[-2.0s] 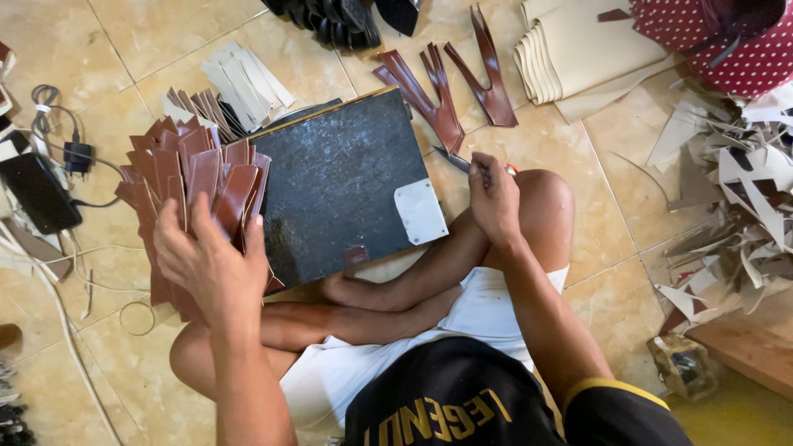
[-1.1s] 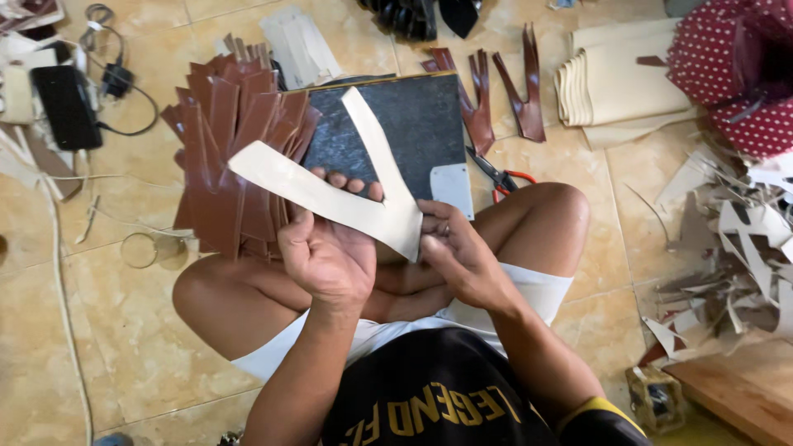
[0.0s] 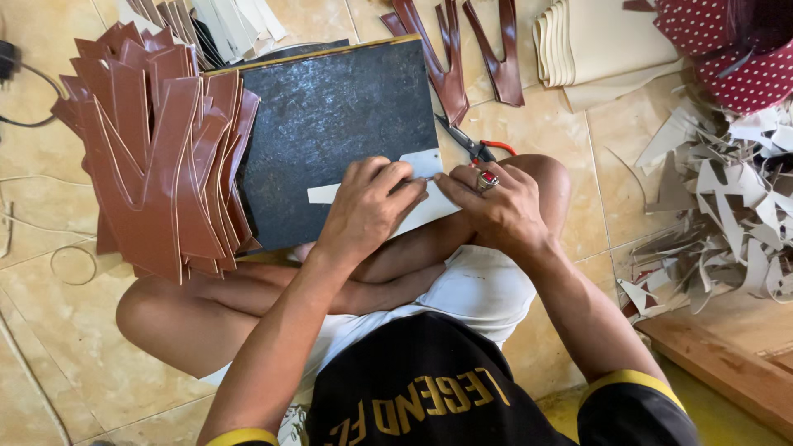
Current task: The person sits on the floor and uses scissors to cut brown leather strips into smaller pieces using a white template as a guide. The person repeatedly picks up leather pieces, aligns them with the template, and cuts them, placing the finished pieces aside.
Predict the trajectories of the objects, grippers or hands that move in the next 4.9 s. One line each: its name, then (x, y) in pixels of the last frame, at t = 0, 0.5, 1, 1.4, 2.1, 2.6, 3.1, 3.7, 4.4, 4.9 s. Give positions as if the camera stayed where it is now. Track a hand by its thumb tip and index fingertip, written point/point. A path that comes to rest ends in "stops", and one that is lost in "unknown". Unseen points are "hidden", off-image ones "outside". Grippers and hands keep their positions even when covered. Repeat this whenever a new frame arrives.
brown V-shaped leather piece with cream backing: (429, 207) (435, 209) (445, 204) (452, 199) (441, 208) (457, 178) (518, 163) (321, 179) (328, 176) (346, 196)
left hand: (420, 197)/(422, 185) (429, 191)/(435, 180) (422, 195)/(432, 181) (423, 196)/(434, 183) (438, 195)/(438, 186) (439, 211)/(450, 191) (481, 206)/(473, 168) (400, 193)/(402, 168) (406, 200)/(418, 189) (430, 194)/(431, 188)
right hand: (463, 196)/(439, 177) (450, 155)/(456, 164) (448, 153)/(448, 169) (445, 146)/(449, 164) (427, 153)/(437, 163) (467, 126)/(474, 137) (543, 203)/(536, 201) (444, 185)/(440, 172) (463, 202)/(439, 182) (451, 167)/(447, 181)

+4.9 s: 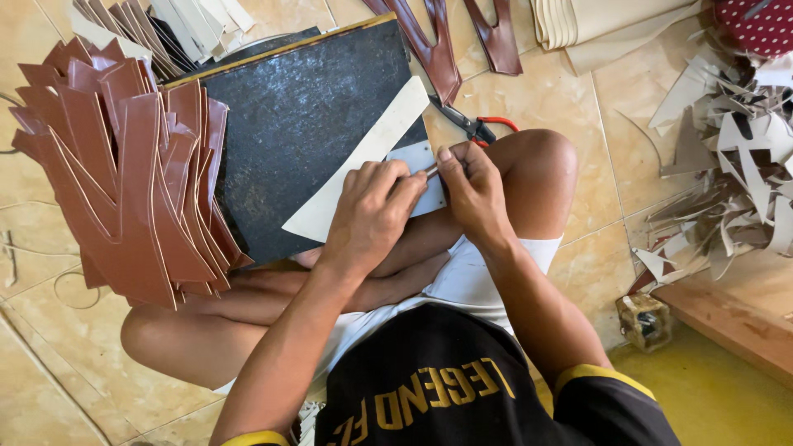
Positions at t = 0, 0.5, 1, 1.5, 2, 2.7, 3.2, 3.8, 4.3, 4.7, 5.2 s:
brown V-shaped leather piece with cream backing: (335, 198) (386, 156) (406, 158) (416, 174) (418, 192) (430, 192) (440, 165) (450, 161) (448, 142) (447, 125) (442, 118)
left hand: (421, 188)/(422, 182) (422, 186)/(420, 179) (434, 201)/(441, 177) (436, 217)/(447, 187) (418, 202)/(405, 165) (415, 196)/(410, 170) (413, 200)/(412, 190) (426, 198)/(428, 190) (432, 194)/(430, 184) (435, 196)/(432, 186) (441, 198)/(435, 194)
right hand: (444, 153)/(442, 167) (443, 143)/(442, 159) (440, 139)/(443, 153) (481, 143)/(466, 151) (434, 186)/(426, 161) (444, 185)/(448, 151) (431, 193)/(421, 175) (453, 183)/(458, 187) (440, 153)/(436, 148) (437, 134)/(434, 135) (433, 122)/(433, 126)

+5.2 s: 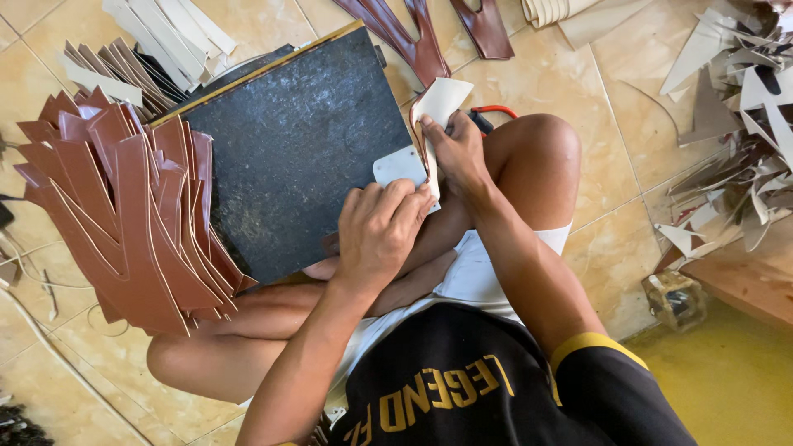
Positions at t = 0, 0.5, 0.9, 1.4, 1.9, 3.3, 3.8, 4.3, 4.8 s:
brown V-shaped leather piece with cream backing: (430, 114) (514, 94) (294, 255) (279, 243) (279, 239) (313, 243) (397, 213) (418, 201) (437, 176)
left hand: (432, 199)/(425, 197) (408, 224)/(365, 163) (258, 215)/(203, 186) (392, 198)/(387, 174) (398, 197)/(392, 174) (415, 189)/(406, 179) (417, 188)/(406, 178) (420, 190)/(406, 188) (425, 188)/(409, 190)
right hand: (426, 117)/(428, 121) (511, 105)/(523, 78) (417, 187)/(422, 169) (419, 178)/(406, 165) (417, 174)/(409, 164) (430, 135)/(430, 150) (430, 123)/(431, 141) (427, 119)/(435, 128) (442, 106)/(451, 109)

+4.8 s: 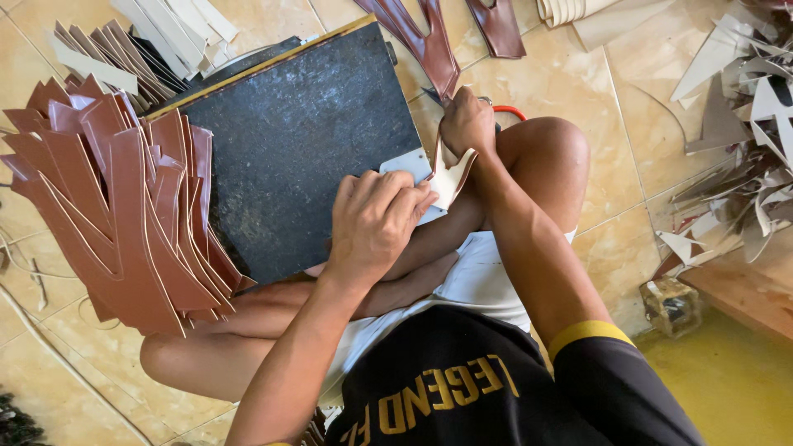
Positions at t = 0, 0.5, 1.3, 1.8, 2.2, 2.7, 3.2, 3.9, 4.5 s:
brown V-shaped leather piece with cream backing: (446, 182) (462, 147) (462, 189) (506, 7) (486, 9) outside (507, 14) (506, 29) (506, 29)
brown V-shaped leather piece with cream backing: (124, 278) (124, 278) (124, 278) (124, 278) (124, 278) (129, 274) (137, 289) (390, 216) (418, 220)
left hand: (436, 198)/(419, 200) (438, 208)/(444, 184) (468, 215)/(467, 152) (339, 227)/(309, 179) (210, 242)/(108, 228) (160, 277)/(71, 273) (121, 280)/(23, 274) (179, 260)/(111, 245) (415, 214)/(409, 191)
right hand: (449, 102)/(458, 106) (527, 37)/(533, 39) (587, 197)/(619, 144) (523, 41)/(526, 25) (484, 64)/(517, 23) (477, 31)/outside (491, 38)/(515, 10) (433, 232)/(404, 219) (442, 196)/(430, 183)

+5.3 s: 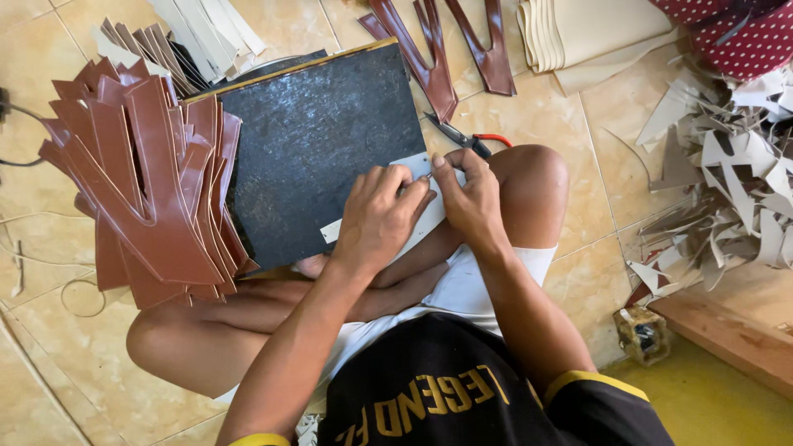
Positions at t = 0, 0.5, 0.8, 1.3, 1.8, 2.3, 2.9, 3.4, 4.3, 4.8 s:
brown V-shaped leather piece with cream backing: (428, 216) (443, 202) (447, 198) (442, 201) (438, 201) (584, 118) (342, 212) (309, 206) (342, 201) (393, 161)
left hand: (429, 197)/(422, 190) (429, 197)/(421, 194) (431, 196)/(423, 191) (436, 198)/(426, 193) (442, 205)/(439, 189) (449, 219)/(446, 194) (321, 206)/(326, 175) (410, 200)/(410, 187) (423, 196)/(421, 190) (426, 200)/(426, 191)
right hand: (436, 160)/(443, 167) (442, 153)/(442, 167) (441, 152)/(444, 165) (431, 148)/(440, 159) (431, 145)/(439, 154) (665, 110)/(652, 121) (454, 200)/(451, 180) (432, 192)/(429, 181) (442, 162)/(440, 175) (441, 156)/(439, 170)

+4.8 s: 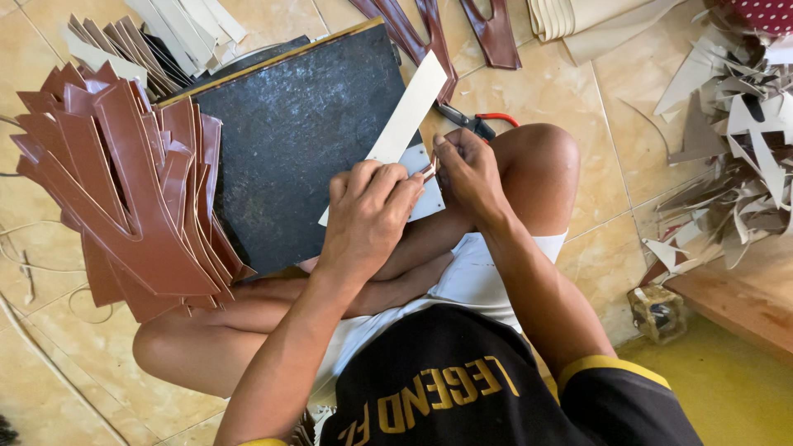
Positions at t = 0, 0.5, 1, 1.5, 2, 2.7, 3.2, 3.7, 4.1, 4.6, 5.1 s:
brown V-shaped leather piece with cream backing: (382, 155) (405, 165) (403, 197) (417, 198) (414, 213) (431, 176) (441, 172) (450, 153) (447, 134) (442, 127) (625, 70)
left hand: (421, 192)/(419, 183) (432, 207)/(440, 186) (426, 242)/(433, 218) (416, 209)/(407, 180) (408, 193)/(419, 168) (412, 212)/(405, 203) (422, 210)/(420, 204) (430, 204)/(425, 197) (428, 206)/(425, 195) (434, 205)/(425, 201) (413, 205)/(395, 166)
right hand: (439, 140)/(438, 154) (440, 135)/(444, 148) (457, 162)/(480, 113) (431, 196)/(425, 177) (450, 211)/(428, 192) (431, 208)/(415, 190) (466, 181)/(486, 176) (440, 163)/(433, 163) (438, 144)/(432, 150) (435, 134)/(430, 134) (600, 84)/(599, 75)

